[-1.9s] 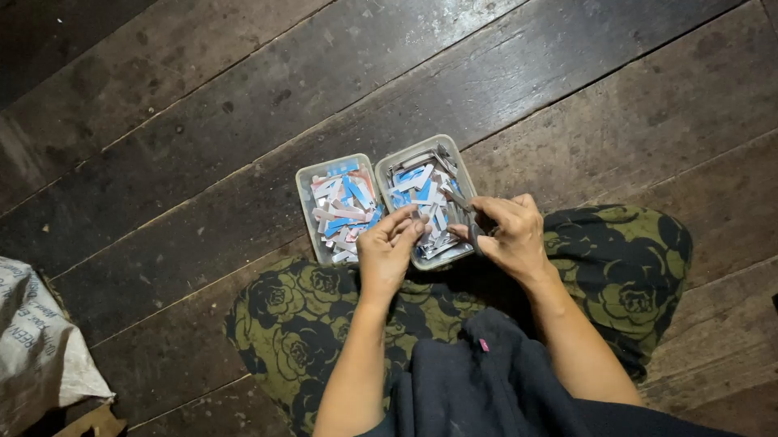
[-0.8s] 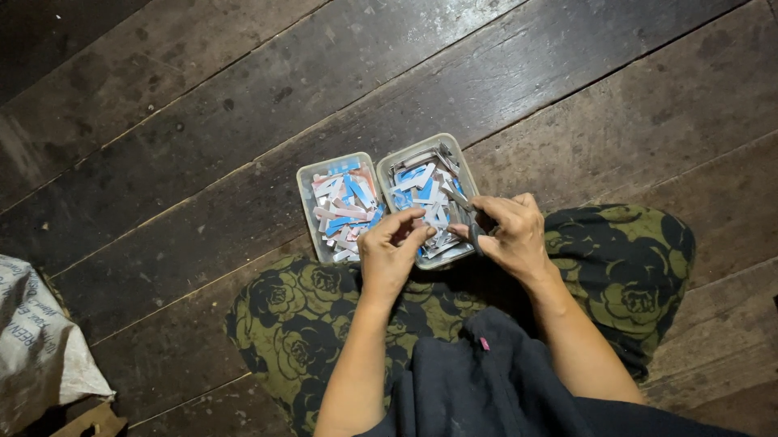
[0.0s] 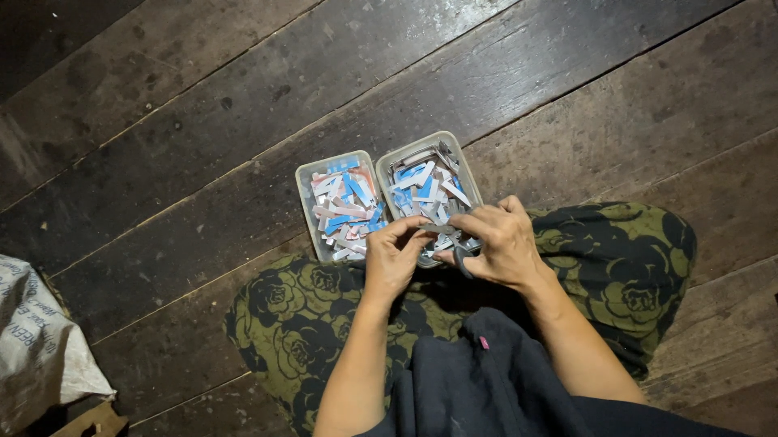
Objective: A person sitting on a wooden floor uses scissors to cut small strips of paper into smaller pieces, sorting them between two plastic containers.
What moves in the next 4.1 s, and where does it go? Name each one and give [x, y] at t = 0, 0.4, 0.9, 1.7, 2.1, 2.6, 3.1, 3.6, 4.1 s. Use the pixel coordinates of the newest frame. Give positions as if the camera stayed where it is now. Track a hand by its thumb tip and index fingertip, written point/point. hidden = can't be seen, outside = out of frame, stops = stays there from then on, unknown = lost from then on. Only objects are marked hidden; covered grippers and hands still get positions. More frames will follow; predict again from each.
small grey-brown paper strip: [425, 227] [426, 227] [426, 226] [420, 227] [419, 228] [412, 225] [410, 217] [419, 225] [419, 227]
left hand: [434, 237]/[435, 225] [434, 237]/[434, 228] [437, 235]/[436, 227] [426, 232]/[417, 198] [428, 235]/[421, 207] [426, 227]/[415, 205] [415, 217]/[409, 208] [429, 232]/[411, 200] [434, 233]/[412, 208]

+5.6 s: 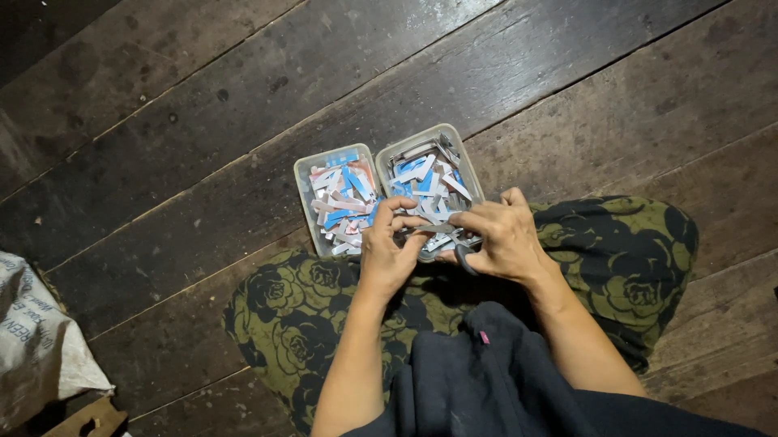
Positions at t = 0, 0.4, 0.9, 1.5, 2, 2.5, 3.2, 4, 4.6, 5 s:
metal scissors: [455, 237] [454, 237] [480, 217] [472, 212] [457, 230] [455, 233] [454, 228] [455, 239] [456, 236] [458, 231]
small grey-brown paper strip: [416, 227] [416, 227] [392, 223] [366, 217] [366, 217] [366, 217] [366, 217] hidden hidden hidden
small white paper strip: hidden hidden hidden hidden [428, 215] [428, 219] [425, 220] [414, 227] [412, 227] [411, 212]
left hand: [428, 234]/[413, 208] [424, 234]/[412, 211] [385, 214]/[386, 207] [441, 229]/[441, 225] [435, 228]/[428, 211] [432, 230]/[429, 215] [439, 228]/[431, 216] [424, 234]/[414, 209] [427, 229]/[409, 208] [418, 217]/[401, 207]
right hand: [442, 253]/[455, 228] [442, 252]/[452, 228] [462, 226]/[476, 207] [454, 227]/[476, 204] [441, 248]/[456, 219] [439, 247]/[454, 221] [442, 248]/[453, 219] [443, 255]/[453, 231] [440, 255]/[453, 229] [449, 250]/[462, 227]

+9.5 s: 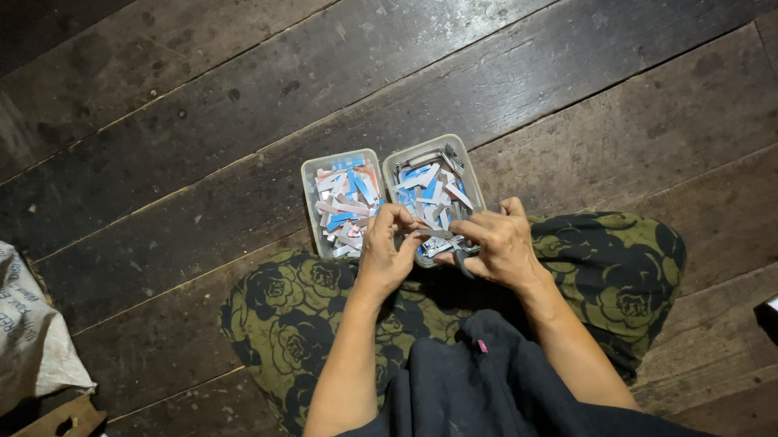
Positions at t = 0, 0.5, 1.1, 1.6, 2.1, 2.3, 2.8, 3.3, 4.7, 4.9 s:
metal scissors: [455, 243] [478, 224] [470, 219] [470, 219] [458, 236] stops
small white paper strip: [416, 232] [393, 212] [366, 190] stops
left hand: [424, 234]/[411, 224] [399, 210]/[401, 202] [440, 218]/[435, 208] [424, 219]/[419, 195] [429, 230]/[405, 203] [432, 233]/[409, 210] [436, 234]/[412, 213] [437, 231]/[406, 205] [430, 234]/[418, 216] [429, 234]/[417, 218]
right hand: [440, 255]/[453, 233] [459, 231]/[477, 214] [453, 235]/[472, 214] [453, 234]/[472, 214] [444, 252]/[460, 226] stops

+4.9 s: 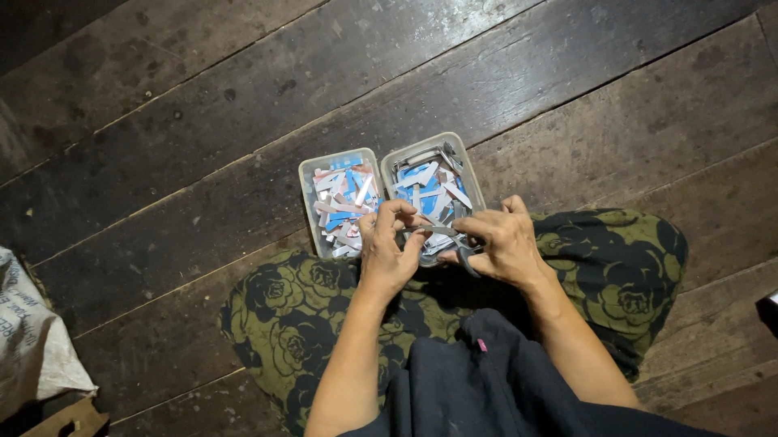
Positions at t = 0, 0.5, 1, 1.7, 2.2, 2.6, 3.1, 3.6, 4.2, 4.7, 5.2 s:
metal scissors: [456, 239] [458, 232] [453, 236] [452, 236] [451, 235] [451, 233] [451, 235] [450, 237] [451, 235] [482, 212] [475, 213]
small brownish paper strip: [418, 228] [414, 217] [419, 219] [424, 226] [424, 224] [421, 224] [414, 231] [414, 231] [410, 228] [379, 213] [352, 200]
left hand: [426, 234]/[413, 218] [421, 219]/[402, 211] [425, 224]/[408, 197] [431, 232]/[408, 194] [429, 232]/[409, 199] [431, 230]/[405, 202] [424, 231]/[404, 206] [424, 236]/[412, 216] [423, 236]/[411, 219] [387, 204]/[395, 201] [434, 223]/[441, 219]
right hand: [444, 254]/[456, 231] [448, 248]/[460, 228] [436, 251]/[453, 225] [438, 253]/[452, 227] [438, 248]/[452, 227] [438, 250]/[449, 224] [437, 258]/[451, 228] [449, 250]/[447, 230] [442, 251]/[450, 228] [465, 223]/[480, 207] [458, 225]/[476, 209]

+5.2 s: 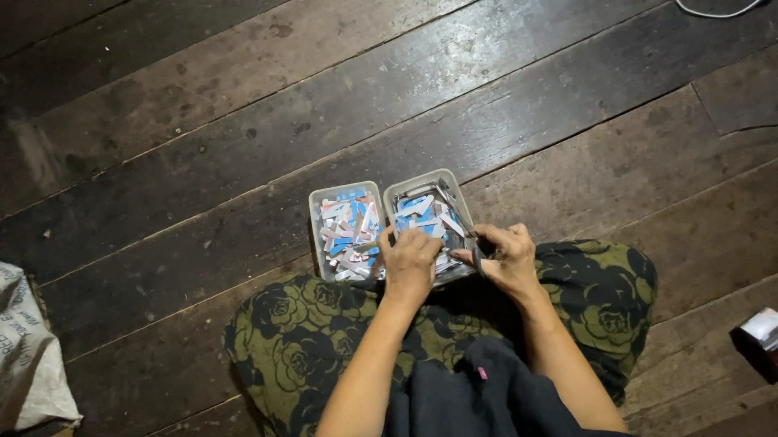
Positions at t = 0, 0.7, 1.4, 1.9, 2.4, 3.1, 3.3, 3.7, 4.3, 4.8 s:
metal scissors: [472, 243] [453, 259] stops
left hand: [433, 252]/[440, 249] [431, 257]/[418, 231] [431, 258]/[415, 239] [430, 254]/[411, 237] [426, 253]/[409, 228] [427, 258]/[414, 238] [426, 259]/[413, 239] [425, 255]/[413, 236] [414, 244]/[405, 238] [426, 257]/[411, 229]
right hand: [456, 254]/[472, 239] [439, 275]/[453, 252] [446, 273]/[453, 254] [451, 272]/[451, 252] [440, 278]/[453, 252] [439, 278]/[451, 255] [441, 277]/[451, 255] [438, 280]/[449, 255] [439, 275]/[450, 257] [434, 274]/[449, 252]

